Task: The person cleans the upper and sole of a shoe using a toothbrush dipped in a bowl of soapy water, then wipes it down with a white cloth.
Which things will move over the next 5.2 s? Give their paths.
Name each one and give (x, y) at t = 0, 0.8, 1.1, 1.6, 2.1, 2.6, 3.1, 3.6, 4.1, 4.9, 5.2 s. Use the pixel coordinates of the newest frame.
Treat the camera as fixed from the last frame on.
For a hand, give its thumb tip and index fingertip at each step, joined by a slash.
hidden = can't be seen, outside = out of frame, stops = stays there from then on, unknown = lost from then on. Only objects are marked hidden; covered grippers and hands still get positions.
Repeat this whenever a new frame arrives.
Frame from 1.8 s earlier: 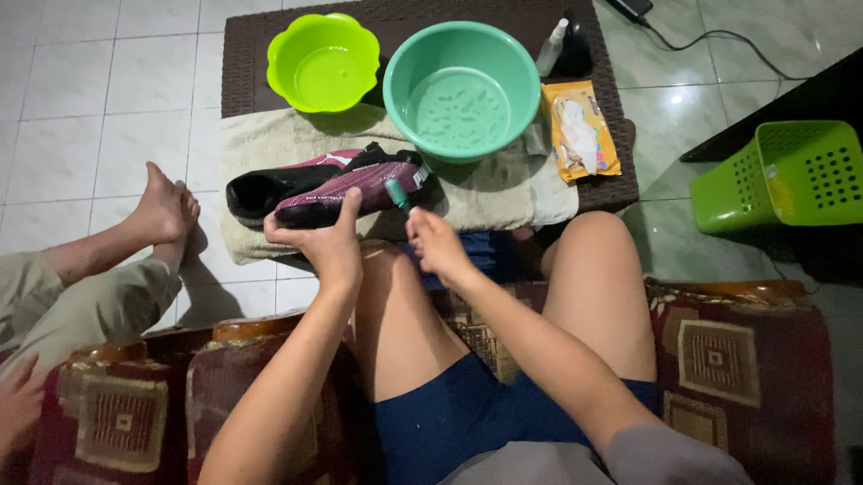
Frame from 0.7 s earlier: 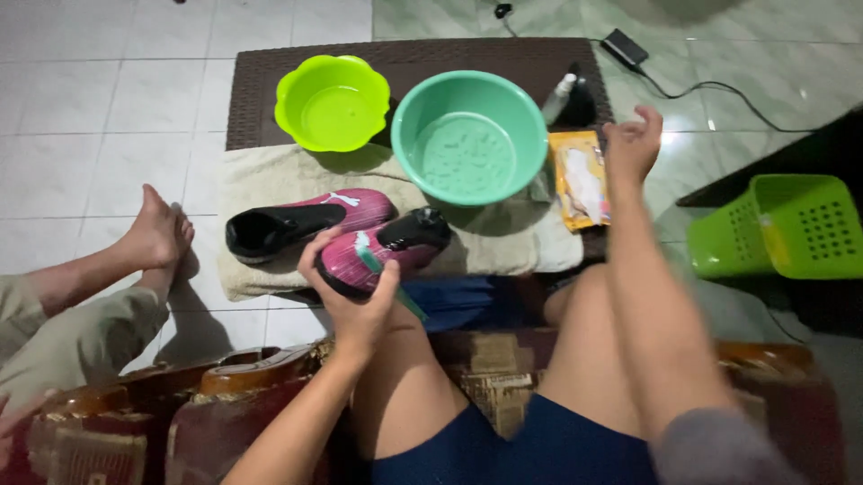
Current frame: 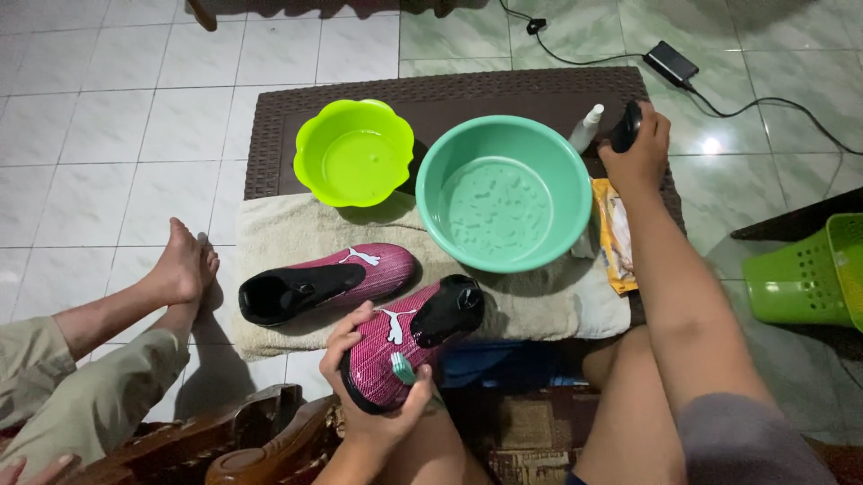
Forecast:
pink and black Puma shoe: (409, 338) (403, 333) (401, 333) (400, 332) (400, 334) (400, 333) (400, 332) (401, 340) (395, 356) (365, 385) (387, 420)
green toothbrush: (422, 388) (410, 374) (408, 374) (408, 375) (407, 375) (407, 375) (406, 374) (412, 380) (422, 353) (500, 336) (464, 332)
left hand: (421, 369)/(357, 337) (410, 358)/(345, 329) (408, 357)/(343, 327) (406, 356)/(342, 327) (407, 356)/(341, 326) (407, 355)/(341, 324) (406, 355)/(341, 323) (413, 359)/(344, 330) (408, 359)/(332, 348) (301, 399)/(261, 377) (368, 442)/(308, 401)
right hand: (604, 142)/(640, 103) (611, 142)/(647, 107) (615, 145)/(648, 108) (613, 145)/(648, 108) (610, 147)/(644, 108) (608, 149)/(640, 109) (607, 149)/(639, 111) (700, 108)/(733, 88) (450, 382)/(443, 356) (505, 376)/(494, 393) (486, 378)/(483, 400)

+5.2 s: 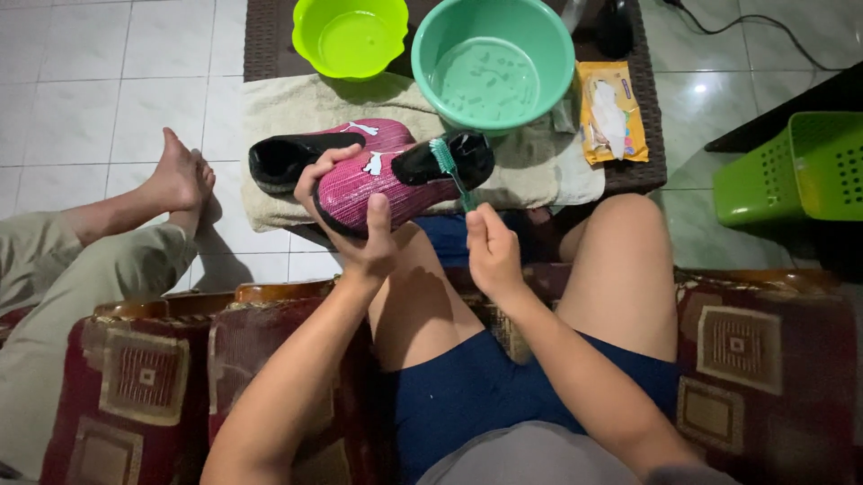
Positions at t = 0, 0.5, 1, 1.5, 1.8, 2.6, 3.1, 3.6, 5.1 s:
pink and black Puma shoe: (398, 182) (405, 179) (384, 160) (359, 139) (363, 143) (377, 143) (373, 145) (373, 145) (419, 215)
green toothbrush: (457, 183) (502, 151) (502, 167) (519, 179) stops
white wet wipe: (610, 117) (610, 117) (610, 117) (610, 117) (610, 117) (588, 97) (601, 122) (598, 135) (423, 174)
left hand: (384, 193)/(333, 167) (414, 202)/(378, 163) (388, 173)/(343, 116) (364, 157)/(292, 136) (352, 141)/(307, 132) (361, 147)/(337, 129) (367, 152)/(341, 135) (365, 151)/(339, 133) (376, 158)/(388, 158)
right hand: (476, 217)/(473, 241) (522, 185)/(512, 208) (524, 190)/(524, 184) (561, 139)/(574, 124) (564, 137)/(585, 112) (599, 100)/(602, 85) (605, 131)/(608, 122) (603, 125)/(599, 123) (433, 215)/(404, 177)

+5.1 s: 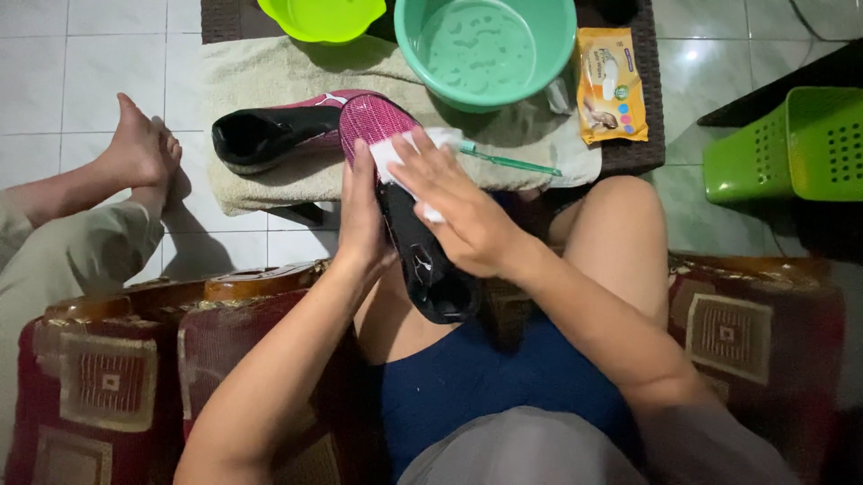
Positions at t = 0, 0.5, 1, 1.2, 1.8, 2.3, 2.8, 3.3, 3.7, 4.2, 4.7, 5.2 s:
pink and black Puma shoe: (407, 205) (413, 210) (407, 210) (415, 206) (425, 224) (410, 211) (458, 242) (495, 243) (474, 209) (486, 229) (461, 214) (458, 201)
white wet wipe: (411, 159) (424, 165) (432, 190) (448, 186) (419, 141) (445, 250) (487, 161) (522, 83) (469, 260) (470, 210) (453, 216) (415, 286)
left hand: (357, 143)/(371, 139) (360, 130)/(375, 135) (349, 146)/(384, 142) (356, 128)/(366, 123) (371, 147)/(390, 137) (358, 143)/(407, 146) (407, 183)/(475, 190) (445, 155)/(495, 155) (460, 126)/(479, 108) (486, 140)/(487, 94) (433, 115)/(480, 126) (456, 120)/(457, 108)
right hand: (423, 206)/(390, 165) (432, 209)/(396, 170) (433, 245)/(392, 207) (436, 253)/(397, 219) (423, 155)/(406, 95) (457, 266)/(428, 217) (499, 160)/(490, 120) (542, 128)/(523, 66) (525, 325)/(477, 288) (525, 286)/(485, 252) (518, 291)/(469, 261) (503, 357)/(433, 307)

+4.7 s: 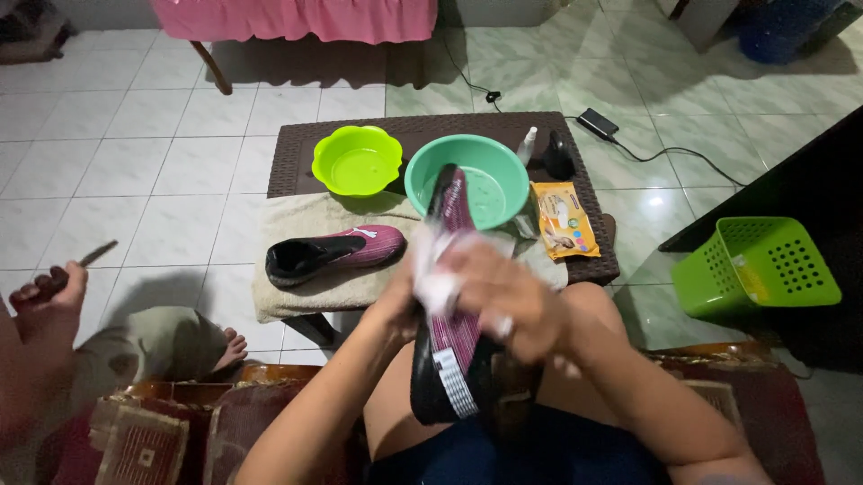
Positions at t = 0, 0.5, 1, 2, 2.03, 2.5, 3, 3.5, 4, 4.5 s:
pink and black Puma shoe: (452, 299) (450, 293) (435, 270) (401, 213) (398, 211) (412, 207) (408, 228) (369, 247) (433, 283) (398, 274)
white wet wipe: (440, 275) (417, 329) (417, 329) (454, 289) (453, 288) (443, 260) (441, 278) (456, 260) (412, 231) (412, 221)
left hand: (429, 230)/(462, 240) (445, 236)/(447, 231) (412, 217)/(419, 220) (414, 227)/(422, 232) (422, 224)/(413, 228) (425, 252)/(416, 238) (414, 259)/(374, 219) (412, 279)/(397, 266) (437, 273)/(428, 247) (358, 275)/(382, 219)
right hand: (483, 322)/(451, 303) (478, 373)/(430, 348) (466, 376)/(436, 353) (471, 353)/(458, 321) (471, 354)/(456, 320) (431, 360)/(433, 261) (420, 374)/(422, 306) (434, 355)/(451, 262) (436, 336)/(411, 253) (433, 272)/(417, 247)

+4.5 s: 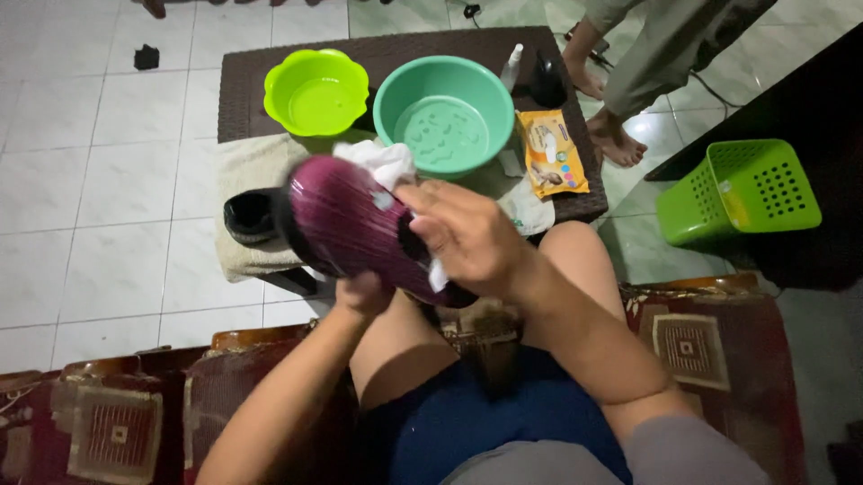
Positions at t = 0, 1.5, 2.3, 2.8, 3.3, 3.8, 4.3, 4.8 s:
pink and black Puma shoe: (375, 229) (376, 221) (424, 236) (435, 252) (359, 192) (353, 187) (379, 155) (412, 205)
white wet wipe: (386, 167) (411, 260) (416, 192) (444, 174) (440, 246) (488, 207) (495, 192) (450, 210)
left hand: (326, 234)/(351, 165) (365, 185)/(402, 164) (394, 159)/(436, 194) (421, 178)/(423, 142) (318, 179)/(277, 179) (348, 191)/(313, 175) (346, 177)/(348, 141) (431, 223)/(412, 187)
right hand: (415, 227)/(394, 197) (451, 330)/(424, 298) (435, 240)/(437, 228) (464, 192)/(440, 149) (450, 272)/(440, 229) (485, 233)/(476, 204) (498, 225)/(495, 206) (457, 205)/(433, 173)

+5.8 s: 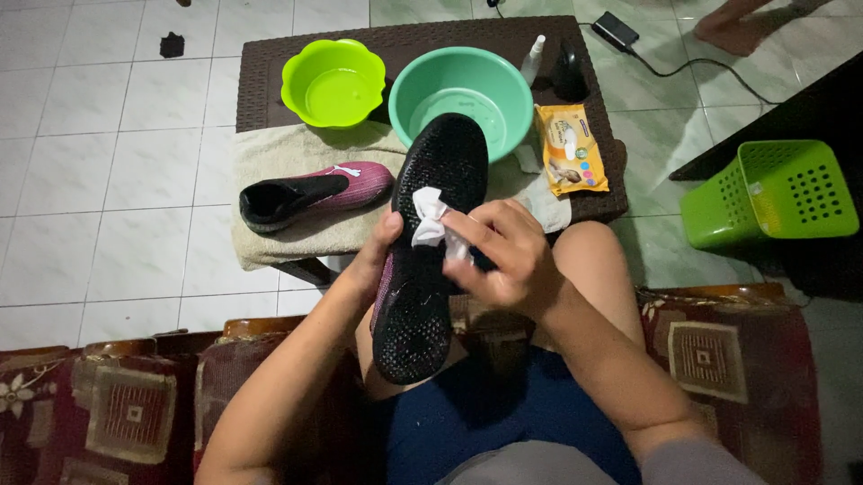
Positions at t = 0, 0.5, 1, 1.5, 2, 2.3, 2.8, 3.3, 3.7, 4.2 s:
pink and black Puma shoe: (429, 249) (434, 258) (435, 263) (434, 246) (450, 270) (465, 379) outside outside outside outside
white wet wipe: (436, 222) (436, 218) (475, 159) (417, 218) (462, 312) (487, 417) outside outside outside outside
left hand: (411, 209)/(436, 188) (431, 192)/(444, 208) (448, 214)/(457, 164) (439, 277)/(400, 165) (416, 300)/(387, 155) (426, 436)/(396, 261) outside outside/(501, 472) outside/(496, 482) outside/(543, 482)
right hand: (442, 251)/(437, 218) (448, 218)/(456, 224) (484, 160)/(484, 149) (427, 241)/(408, 217) (435, 407)/(439, 323) outside/(462, 429) outside outside outside outside

